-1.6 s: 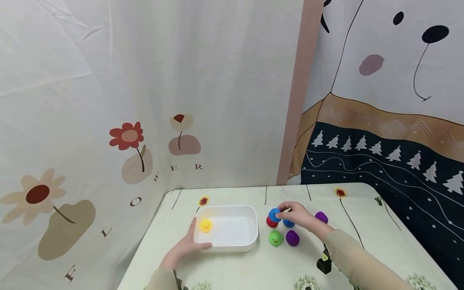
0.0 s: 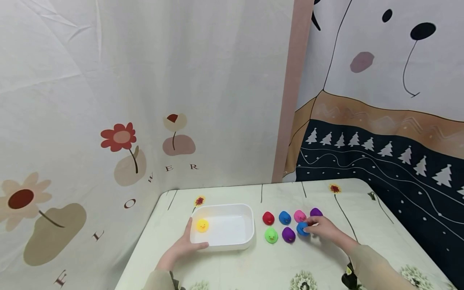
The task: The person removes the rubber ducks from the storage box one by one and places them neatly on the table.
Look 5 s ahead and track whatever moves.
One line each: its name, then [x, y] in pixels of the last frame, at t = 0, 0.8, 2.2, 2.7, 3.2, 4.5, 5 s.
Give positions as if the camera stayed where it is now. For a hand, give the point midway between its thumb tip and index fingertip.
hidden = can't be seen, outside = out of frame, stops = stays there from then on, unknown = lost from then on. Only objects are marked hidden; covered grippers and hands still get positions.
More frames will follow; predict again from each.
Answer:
right hand: [298, 229] [301, 234] [248, 218] [229, 216] [213, 216] [196, 224] [192, 229]

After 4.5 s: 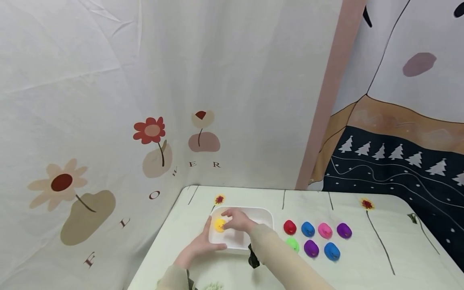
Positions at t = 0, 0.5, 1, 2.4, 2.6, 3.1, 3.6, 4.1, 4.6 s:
yellow rubber duck: [220, 226] [220, 225] [222, 227] [226, 227] [227, 226] [233, 224] [237, 223] [244, 223] [246, 223]
right hand: [215, 223] [211, 227] [215, 228] [218, 229] [219, 229] [224, 227] [229, 226] [235, 227] [237, 226]

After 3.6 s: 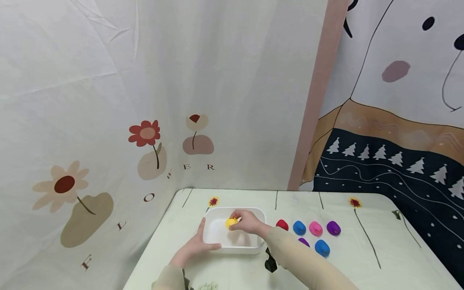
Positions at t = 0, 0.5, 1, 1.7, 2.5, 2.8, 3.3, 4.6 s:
yellow rubber duck: [231, 223] [238, 223] [239, 223] [248, 219] [264, 212] [269, 211] [285, 212] [327, 225]
right hand: [223, 226] [229, 226] [231, 225] [241, 220] [257, 212] [262, 212] [278, 212] [322, 225]

